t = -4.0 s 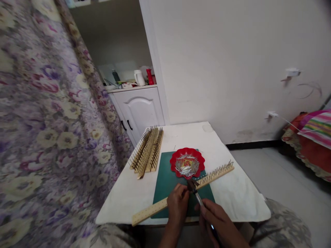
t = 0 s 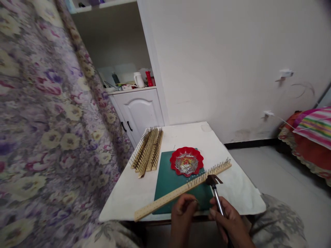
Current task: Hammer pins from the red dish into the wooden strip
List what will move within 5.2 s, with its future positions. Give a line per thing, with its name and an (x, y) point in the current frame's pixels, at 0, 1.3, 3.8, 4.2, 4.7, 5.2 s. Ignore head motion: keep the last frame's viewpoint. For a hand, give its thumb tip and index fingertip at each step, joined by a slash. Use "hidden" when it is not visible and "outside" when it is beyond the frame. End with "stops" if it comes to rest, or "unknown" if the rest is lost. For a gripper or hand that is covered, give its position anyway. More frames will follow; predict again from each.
claw hammer with metal handle: (216, 195) (192, 192) (205, 208) (206, 209) (206, 208) (197, 196)
small metal pin: (197, 203) (184, 185) hidden hidden hidden hidden
small metal pin: hidden hidden (178, 168) (184, 185) stops
left hand: (195, 201)/(196, 203) (183, 186)/(185, 190) (178, 170)/(179, 171) (183, 186)/(184, 190) (184, 187)/(186, 189) (184, 188)/(187, 191)
right hand: (211, 207)/(211, 205) (193, 199)/(190, 202) (211, 219)/(207, 226) (210, 218)/(208, 226) (211, 219)/(209, 226) (200, 206)/(198, 210)

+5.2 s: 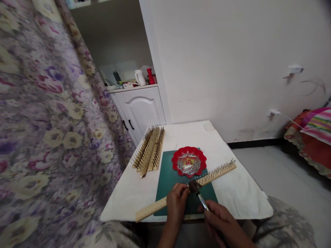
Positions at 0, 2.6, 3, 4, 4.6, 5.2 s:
claw hammer with metal handle: (201, 198) hidden (207, 212) (208, 211) (207, 212) (188, 195)
small metal pin: hidden (187, 172) (180, 179) (183, 186) (183, 188) hidden
left hand: (187, 189)/(189, 192) (188, 174)/(187, 174) (180, 182)/(180, 184) (182, 186)/(183, 189) (182, 188)/(184, 189) (181, 189)/(184, 192)

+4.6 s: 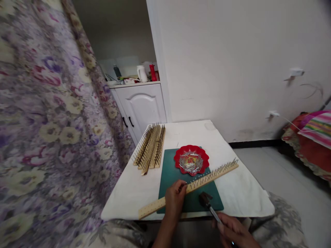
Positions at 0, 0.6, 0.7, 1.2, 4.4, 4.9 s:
claw hammer with metal handle: (212, 210) (193, 193) (193, 192) (192, 191) hidden hidden
left hand: (185, 186)/(187, 187) (184, 187)/(187, 190) (184, 187)/(187, 190) (184, 188)/(186, 190) (188, 165)/(189, 165) (187, 165)/(188, 165)
right hand: (217, 224)/(215, 231) (195, 200)/(194, 207) stops

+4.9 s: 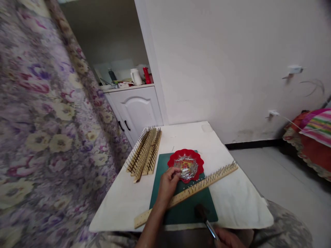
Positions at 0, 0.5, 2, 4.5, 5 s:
claw hammer with metal handle: hidden (210, 221) (216, 208) hidden hidden
small metal pin: (180, 172) (180, 201) (185, 194) hidden hidden
left hand: (179, 173)/(181, 173) (179, 200)/(179, 206) (184, 193)/(186, 198) (181, 170)/(183, 172) (181, 169)/(184, 169)

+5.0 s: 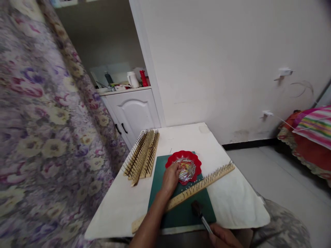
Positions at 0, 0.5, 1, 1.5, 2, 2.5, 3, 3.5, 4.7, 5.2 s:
claw hammer with metal handle: hidden hidden (213, 217) (216, 212) (215, 214) (213, 215) (200, 209) (186, 204) hidden hidden
small metal pin: (180, 167) (187, 183) (196, 204) (209, 237) (177, 201) (180, 195) (180, 195) (180, 196) hidden hidden
left hand: (179, 171)/(182, 171) (177, 206)/(180, 209) outside (209, 241)/(207, 240) (176, 202)/(178, 206) (178, 195)/(181, 198) (178, 196)/(181, 198) (178, 198)/(179, 204) (174, 171)/(175, 173) (178, 169)/(179, 170)

